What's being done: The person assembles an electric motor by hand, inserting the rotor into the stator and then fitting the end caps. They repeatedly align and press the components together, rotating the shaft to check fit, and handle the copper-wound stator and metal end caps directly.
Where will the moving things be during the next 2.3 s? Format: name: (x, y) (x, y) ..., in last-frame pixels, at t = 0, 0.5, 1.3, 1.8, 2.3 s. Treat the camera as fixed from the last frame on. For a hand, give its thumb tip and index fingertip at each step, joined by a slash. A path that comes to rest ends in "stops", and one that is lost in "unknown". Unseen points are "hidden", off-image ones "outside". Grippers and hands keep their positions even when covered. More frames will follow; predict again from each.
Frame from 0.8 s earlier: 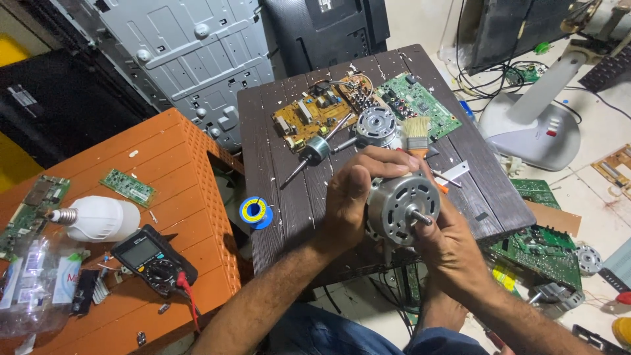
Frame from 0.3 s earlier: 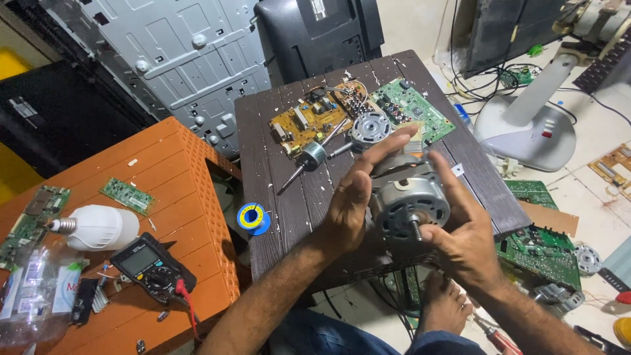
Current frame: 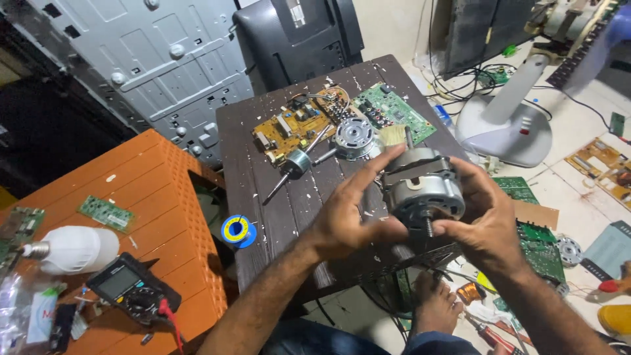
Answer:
silver electric motor assembly: (422, 187) (419, 198) (400, 212) stops
left hand: (397, 227)/(398, 148) (410, 239)/(403, 159) (399, 209)/(412, 167) (402, 212)/(413, 174) (407, 210)/(410, 173)
right hand: (432, 232)/(445, 162) (430, 245)/(443, 170) (426, 225)/(413, 186) (428, 213)/(411, 190) (435, 217)/(409, 189)

